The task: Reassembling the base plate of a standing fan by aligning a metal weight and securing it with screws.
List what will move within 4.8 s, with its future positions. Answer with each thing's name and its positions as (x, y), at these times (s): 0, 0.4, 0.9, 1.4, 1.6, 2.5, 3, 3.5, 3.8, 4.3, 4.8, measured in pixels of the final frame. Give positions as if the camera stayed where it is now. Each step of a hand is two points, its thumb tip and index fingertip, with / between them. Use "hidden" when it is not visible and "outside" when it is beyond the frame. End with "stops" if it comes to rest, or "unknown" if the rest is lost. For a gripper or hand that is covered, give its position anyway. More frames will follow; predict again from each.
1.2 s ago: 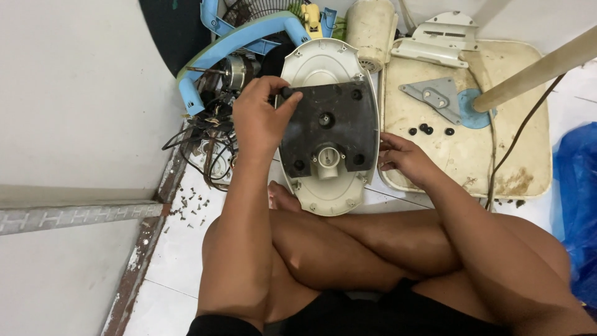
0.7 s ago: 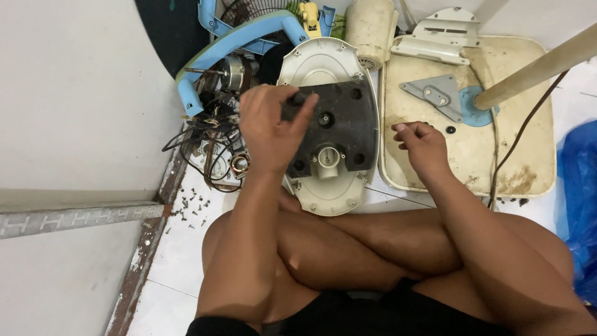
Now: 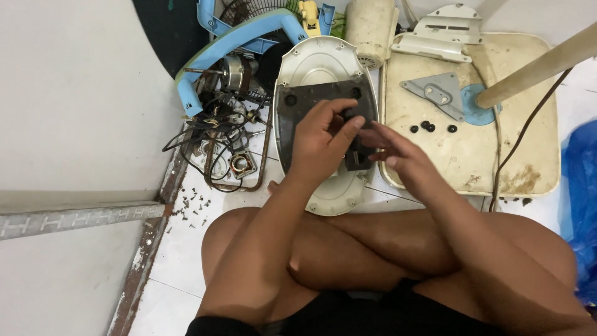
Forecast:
black-handled screwdriver: (353, 119) (346, 134) (355, 130) (356, 133) (346, 122) (321, 104) (314, 101) (313, 104) (305, 98) (294, 103) (293, 103)
left hand: (364, 122)/(358, 105) (349, 113)/(340, 101) (333, 105)/(337, 86) (351, 120)/(340, 86) (345, 115)/(332, 86) (323, 101)/(308, 78) (312, 95)/(298, 72) (314, 99)/(301, 75) (309, 104)/(300, 75) (293, 96)/(282, 73) (292, 95)/(281, 76)
right hand: (386, 165)/(376, 124) (367, 163)/(367, 131) (383, 168)/(365, 156) (369, 167)/(357, 170) (363, 170)/(363, 140) (350, 187)/(350, 155) (342, 189)/(342, 150) (331, 205)/(333, 174) (330, 197)/(333, 158) (333, 175)/(351, 140) (335, 157)/(358, 92)

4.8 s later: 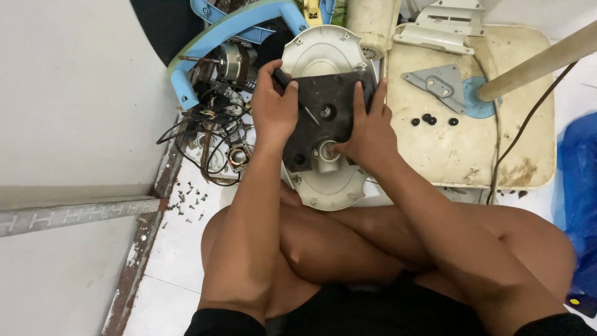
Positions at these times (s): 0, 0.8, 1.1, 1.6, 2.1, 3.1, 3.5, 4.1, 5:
black-handled screwdriver: (294, 94) (294, 93) (291, 95) (315, 100) (381, 140) (386, 133) (387, 135) (389, 134) (390, 124)
small screw: hidden hidden hidden hidden hidden hidden (182, 223) (185, 221) (177, 169)
left hand: (293, 86)/(282, 65) (286, 83)/(274, 64) (285, 81)/(274, 63) (312, 84)/(295, 54) (382, 156)/(383, 104) (144, 197)/(140, 196) (193, 230)/(181, 226) (188, 221)/(183, 219) (183, 175)/(177, 166)
right hand: (335, 151)/(360, 84) (386, 123)/(379, 114) (385, 119)/(380, 110) (398, 122)/(397, 128) (378, 146)/(368, 142) (397, 120)/(384, 117) (399, 122)/(386, 117) (402, 123)/(389, 116) (406, 115)/(400, 105)

